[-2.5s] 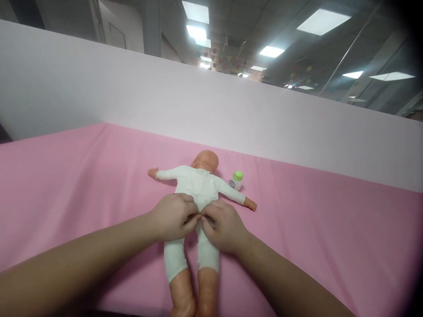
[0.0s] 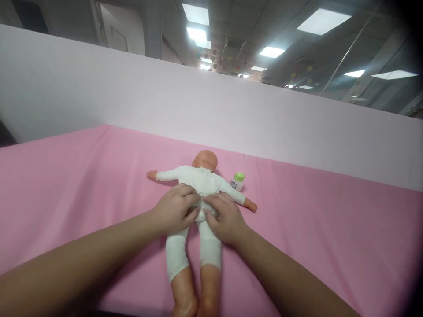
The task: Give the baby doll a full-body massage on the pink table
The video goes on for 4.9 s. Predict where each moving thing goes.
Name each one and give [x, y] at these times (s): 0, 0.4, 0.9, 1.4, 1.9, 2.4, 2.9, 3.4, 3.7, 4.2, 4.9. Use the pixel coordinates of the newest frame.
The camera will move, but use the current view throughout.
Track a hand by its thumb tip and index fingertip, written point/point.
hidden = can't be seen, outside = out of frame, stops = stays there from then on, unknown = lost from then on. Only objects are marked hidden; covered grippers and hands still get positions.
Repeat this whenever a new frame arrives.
baby doll in white: [198, 197] [199, 198] [199, 209] [199, 209] [199, 210] [199, 210] [199, 210] [199, 209] [199, 210] [197, 220] [197, 218]
left hand: [197, 208]/[201, 203] [197, 209]/[199, 207] [197, 209]/[196, 212] [201, 212]/[201, 210] [201, 213]/[203, 206] [200, 211]/[205, 202] [199, 211]/[203, 202] [200, 211]/[205, 200] [199, 211]/[203, 203] [198, 206]/[200, 209] [199, 206]/[202, 204]
right hand: [207, 210]/[202, 199] [204, 213]/[202, 203] [206, 212]/[204, 215] [206, 212]/[202, 209] [207, 211]/[203, 203] [207, 210]/[204, 200] [207, 209]/[203, 198] [208, 208]/[203, 197] [207, 208]/[203, 200] [209, 207]/[204, 210] [208, 208]/[201, 200]

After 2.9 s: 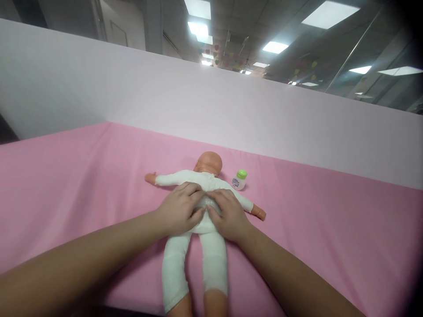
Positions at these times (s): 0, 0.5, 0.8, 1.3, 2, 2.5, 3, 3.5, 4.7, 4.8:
baby doll in white: [202, 207] [202, 206] [201, 207] [199, 217] stops
right hand: [210, 206]/[206, 195] [210, 205]/[206, 194] [209, 206]/[205, 197] [211, 205]/[206, 208] [210, 206]/[204, 198] [210, 205]/[203, 196] [210, 205]/[204, 195] [210, 205]/[204, 194] stops

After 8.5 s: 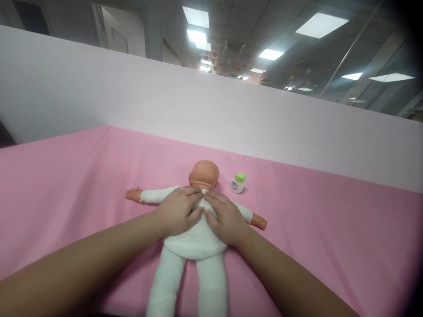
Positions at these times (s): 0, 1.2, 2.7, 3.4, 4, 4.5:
baby doll in white: [198, 228] [197, 231] [195, 237] stops
left hand: [201, 208]/[208, 195] [202, 212]/[207, 203] stops

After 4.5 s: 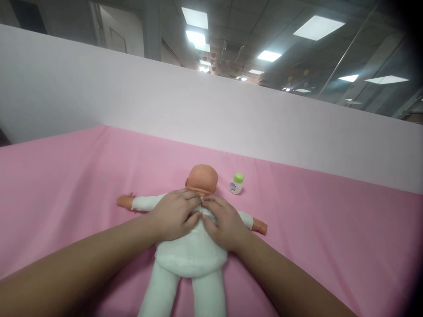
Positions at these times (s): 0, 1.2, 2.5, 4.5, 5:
left hand: [200, 213]/[206, 207] [185, 205]/[165, 215] [202, 262]/[222, 217] unknown
right hand: [205, 216]/[200, 204] [212, 210]/[213, 210] [223, 210]/[197, 214] unknown

